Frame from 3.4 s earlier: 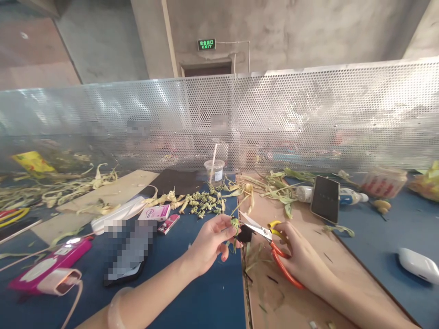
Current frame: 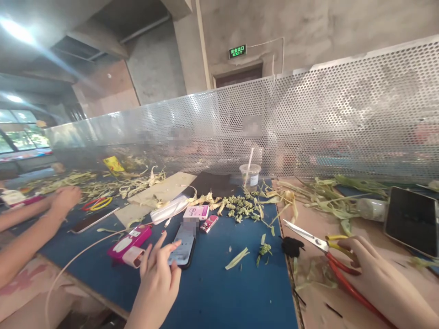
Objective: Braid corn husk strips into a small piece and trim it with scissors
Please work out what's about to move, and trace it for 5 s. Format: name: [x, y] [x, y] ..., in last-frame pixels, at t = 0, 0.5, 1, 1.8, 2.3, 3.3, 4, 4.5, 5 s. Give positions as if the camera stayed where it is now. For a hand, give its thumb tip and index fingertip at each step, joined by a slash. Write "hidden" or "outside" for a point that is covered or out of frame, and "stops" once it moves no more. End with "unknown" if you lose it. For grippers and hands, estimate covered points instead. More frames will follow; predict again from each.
scissors with red and yellow handles: [323, 245] [323, 246] [318, 245] [316, 246] [316, 246] [316, 249] stops
small green braided corn husk piece: [265, 249] [265, 249] [265, 247] [265, 243] [265, 240] [265, 236] [267, 238] [266, 242] [266, 242]
left hand: [172, 264]/[178, 251] [181, 260]/[183, 246] [274, 249]/[273, 241] [272, 251]/[270, 247] [271, 247]/[275, 241] [267, 232]/[273, 230] [272, 239]/[275, 237] [199, 222]/[198, 207] [179, 245]/[186, 206]
right hand: [334, 257]/[339, 250] [331, 256]/[335, 250] [328, 258]/[331, 249] [327, 259]/[330, 251] [326, 260]/[331, 252] [325, 259]/[330, 253] stops

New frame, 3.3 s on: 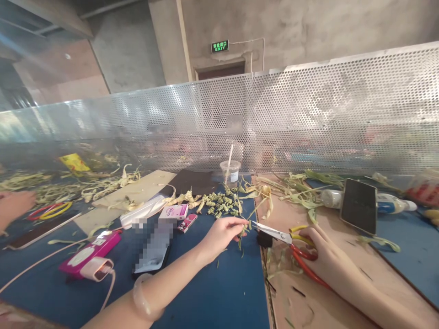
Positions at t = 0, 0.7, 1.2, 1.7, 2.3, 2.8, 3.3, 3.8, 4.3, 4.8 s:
small green braided corn husk piece: [242, 231] [244, 233] [243, 237] [243, 237] [243, 237] [243, 237] [243, 237] [248, 235] [252, 233] [254, 233]
left hand: [244, 227]/[250, 225] [248, 234]/[251, 231] [174, 223]/[174, 208] [152, 251]/[162, 207] [164, 238]/[175, 197] [154, 248]/[164, 205] [233, 226]/[238, 216] [252, 242]/[250, 235] [256, 239]/[256, 230] [258, 235]/[257, 227]

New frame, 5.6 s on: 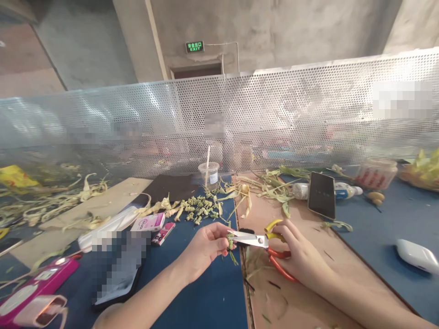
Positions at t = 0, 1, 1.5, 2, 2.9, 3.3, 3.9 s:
small green braided corn husk piece: [230, 243] [232, 245] [231, 242] [231, 243] [229, 258] stops
left hand: [232, 241]/[232, 236] [233, 243]/[235, 233] [232, 243]/[235, 232] [230, 240]/[232, 230] [97, 307]/[119, 277] [99, 308]/[127, 274] [216, 244]/[226, 236]

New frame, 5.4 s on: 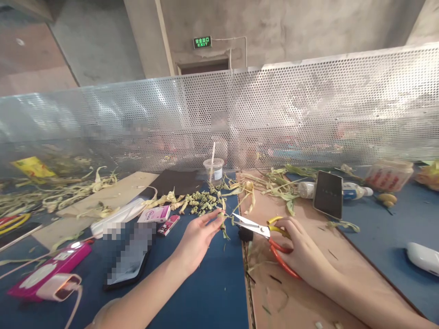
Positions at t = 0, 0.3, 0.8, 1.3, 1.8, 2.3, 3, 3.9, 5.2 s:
scissors with red and yellow handles: [266, 232] [266, 236] [264, 236] [266, 236] [265, 236] [265, 239] [266, 241] stops
left hand: [223, 219]/[224, 211] [218, 215]/[219, 210] [218, 215]/[216, 211] [221, 217]/[219, 212] [223, 220]/[220, 216] [225, 222]/[221, 220] [225, 221]/[221, 218] [228, 225]/[222, 226] [227, 225]/[218, 228]
right hand: [276, 244]/[274, 231] [277, 249]/[273, 233] [276, 248]/[272, 232] [276, 248]/[273, 233] [276, 248]/[274, 233] [275, 247]/[274, 237] stops

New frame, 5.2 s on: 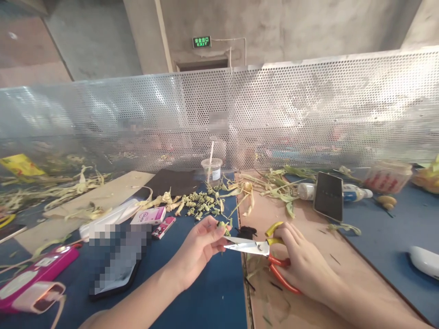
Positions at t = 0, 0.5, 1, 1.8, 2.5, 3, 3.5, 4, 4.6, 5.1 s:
scissors with red and yellow handles: [265, 249] [264, 242] [265, 240] [267, 250] [270, 256] [280, 239] [276, 250] [276, 258] stops
right hand: [279, 255]/[275, 244] [275, 253]/[272, 241] [274, 254]/[274, 241] [282, 262]/[281, 253] [283, 265]/[282, 254] [284, 249]/[287, 243] [290, 260]/[287, 251] [289, 266]/[284, 253] [285, 264]/[283, 254] [285, 265]/[283, 257]

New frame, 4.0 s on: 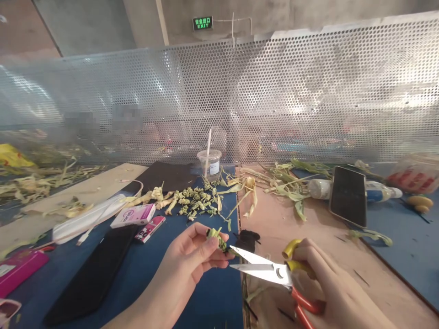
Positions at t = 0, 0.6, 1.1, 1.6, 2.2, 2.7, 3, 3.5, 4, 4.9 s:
scissors with red and yellow handles: [284, 276] [283, 276] [282, 277] [283, 276] [282, 276] [283, 273] [290, 261] [283, 269] [281, 272] [281, 273]
left hand: [220, 237]/[212, 242] [220, 238]/[215, 244] [223, 241]/[218, 243] [223, 239]/[214, 245] [226, 240]/[215, 248] [225, 240]/[217, 246] [223, 238]/[216, 240] [222, 239]/[217, 235] [222, 239]/[217, 235] [221, 240]/[220, 238]
right hand: [301, 288]/[296, 271] [296, 285]/[294, 273] [297, 286]/[294, 277] [294, 287]/[294, 276] [295, 285]/[296, 276] [291, 283]/[297, 277] [299, 280]/[300, 266] [296, 282]/[293, 268] stops

